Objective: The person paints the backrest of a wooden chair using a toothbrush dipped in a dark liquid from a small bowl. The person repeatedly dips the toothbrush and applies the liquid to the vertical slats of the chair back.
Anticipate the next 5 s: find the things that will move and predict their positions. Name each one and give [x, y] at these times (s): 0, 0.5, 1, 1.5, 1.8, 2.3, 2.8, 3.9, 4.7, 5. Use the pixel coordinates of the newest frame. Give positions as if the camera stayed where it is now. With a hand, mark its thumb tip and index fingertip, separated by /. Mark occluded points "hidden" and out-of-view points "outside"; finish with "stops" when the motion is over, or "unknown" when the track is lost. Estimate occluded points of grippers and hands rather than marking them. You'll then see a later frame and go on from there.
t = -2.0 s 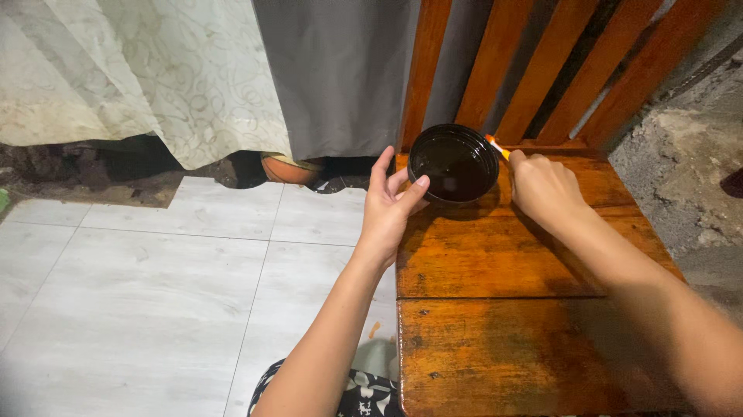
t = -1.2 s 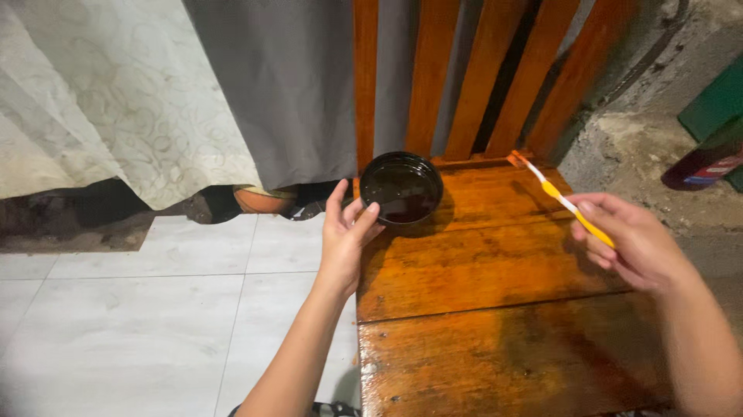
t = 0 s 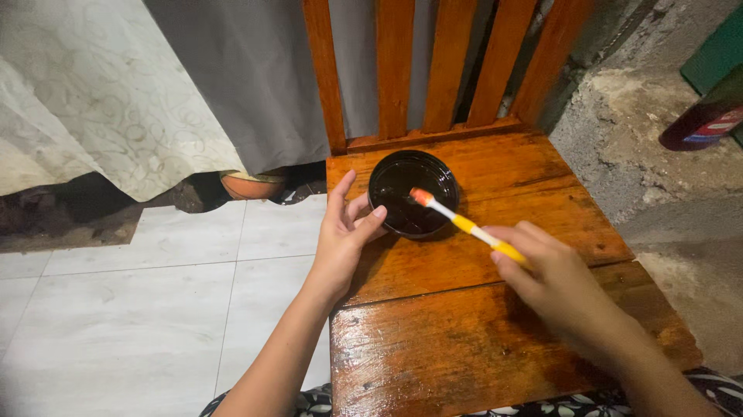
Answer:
small black bowl: [413, 195] [412, 198] [405, 195] [388, 175] [378, 168] [372, 169] [377, 171] stops
yellow and white toothbrush: [471, 228] [467, 244] [477, 237] [581, 57] outside outside outside outside outside outside
left hand: [379, 211]/[353, 172] [381, 213]/[354, 173] [375, 211]/[347, 175] [359, 194]/[331, 167] [351, 189]/[321, 165] [344, 191]/[315, 166] [348, 190]/[319, 166] [351, 189]/[322, 163] stops
right hand: [497, 258]/[485, 233] [495, 274]/[480, 239] [499, 263]/[486, 237] [612, 76]/[588, 81] outside outside outside outside outside outside

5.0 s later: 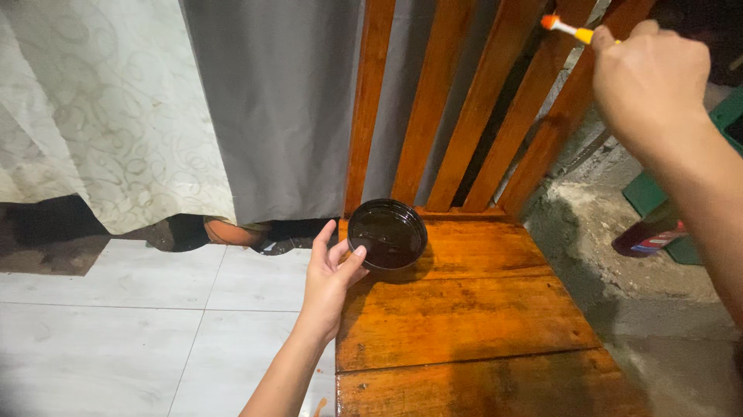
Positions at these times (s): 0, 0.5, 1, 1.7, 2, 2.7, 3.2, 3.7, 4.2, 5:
yellow and white toothbrush: [590, 38] [574, 69] [562, 89] [542, 137] [531, 151] [514, 175] [508, 178] [491, 203] [479, 211] [473, 215]
right hand: [608, 48]/[614, 38] [593, 85]/[586, 63] [584, 110]/[577, 92] [561, 152]/[552, 135] [547, 160]/[546, 152] [526, 187]/[529, 178] [526, 193]/[519, 180] [506, 216]/[507, 207] [489, 225]/[493, 220] [483, 230]/[487, 224]

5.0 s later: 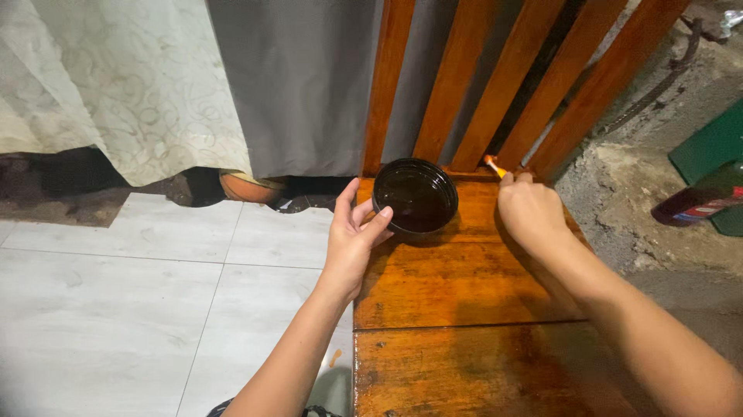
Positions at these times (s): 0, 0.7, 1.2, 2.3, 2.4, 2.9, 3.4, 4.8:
small black bowl: [414, 197] [417, 199] [412, 198] [439, 223] [441, 225] [452, 238] [456, 242] [438, 220]
yellow and white toothbrush: [503, 174] [507, 186] [572, 203] [539, 225] [535, 229] [527, 235] [520, 246] [528, 222]
left hand: [386, 210]/[357, 181] [390, 212]/[359, 182] [383, 210]/[355, 181] [406, 231]/[382, 192] [409, 234]/[385, 193] [420, 244]/[397, 199] [422, 247]/[398, 203] [407, 229]/[385, 193]
right hand: [513, 190]/[517, 184] [520, 203]/[518, 192] [579, 216]/[571, 208] [562, 244]/[553, 230] [556, 245]/[549, 231] [545, 248]/[541, 230] [539, 256]/[542, 250] [550, 238]/[526, 238]

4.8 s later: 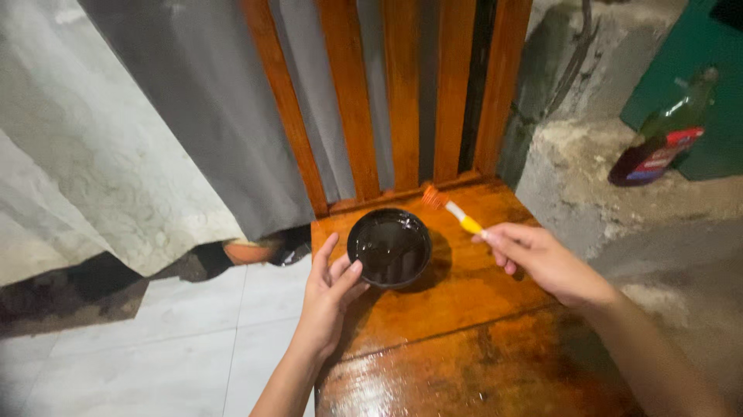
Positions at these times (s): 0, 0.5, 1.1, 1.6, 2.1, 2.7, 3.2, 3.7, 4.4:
small black bowl: [388, 248] [378, 237] [373, 238] [372, 238] [372, 239] [372, 239] stops
yellow and white toothbrush: [474, 228] outside outside outside outside outside hidden hidden outside
left hand: [356, 265]/[338, 235] [344, 257]/[326, 229] [340, 257]/[323, 229] [340, 257]/[322, 230] [340, 256]/[324, 229] [341, 257]/[323, 230] stops
right hand: [495, 238]/[479, 243] [522, 12]/[517, 5] [529, 3]/outside outside outside outside outside unknown

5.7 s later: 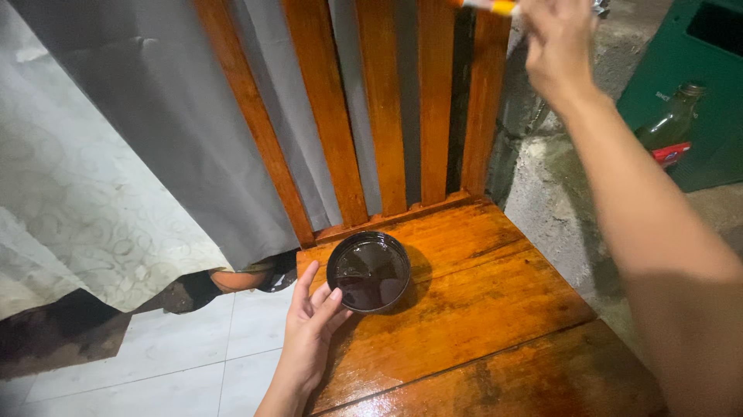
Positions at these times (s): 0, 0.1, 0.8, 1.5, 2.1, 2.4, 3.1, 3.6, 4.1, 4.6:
small black bowl: [368, 271] [368, 271] [369, 271] [370, 272] [372, 272] [371, 271] [372, 270] [370, 271] [377, 271] [390, 274]
yellow and white toothbrush: [507, 8] [507, 17] [497, 20] [495, 23] [488, 60] [476, 43] [495, 79] [503, 57] [479, 166] [445, 292]
left hand: [336, 293]/[318, 262] [335, 293]/[317, 262] [336, 293]/[318, 262] [338, 293]/[320, 262] [339, 292]/[322, 261] [338, 291]/[321, 260] [339, 292]/[321, 261] [338, 292]/[320, 260] [345, 290]/[324, 258] [358, 294]/[337, 256]
right hand: [534, 36]/[515, 21] [538, 39]/[522, 25] [524, 40]/[513, 33] [515, 44]/[503, 39] [507, 69]/[496, 66] [504, 59]/[486, 52] [521, 91]/[504, 82] [519, 72]/[508, 67] [499, 173]/[486, 168] [471, 295]/[451, 284]

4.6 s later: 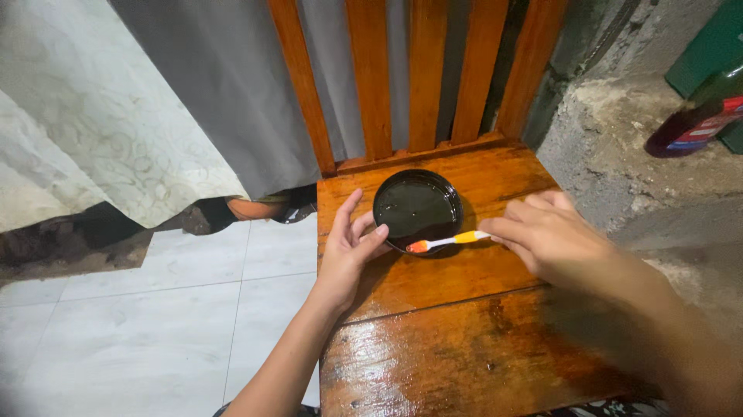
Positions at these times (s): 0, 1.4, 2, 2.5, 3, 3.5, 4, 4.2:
small black bowl: [417, 212] [402, 202] [397, 203] [395, 200] stops
yellow and white toothbrush: [472, 236] [483, 210] [489, 200] [531, 138] [560, 17] [544, 59] [534, 35] [533, 61]
left hand: [382, 229]/[361, 189] [365, 221]/[344, 186] [360, 221]/[342, 187] [358, 220]/[339, 186] [354, 218]/[334, 185] stops
right hand: [502, 242]/[481, 229] [508, 221]/[493, 214] [509, 209]/[489, 214] [546, 149]/[519, 149] [570, 34]/[566, 23] [569, 76]/[554, 57] [558, 53]/[542, 38] [561, 79]/[540, 60]

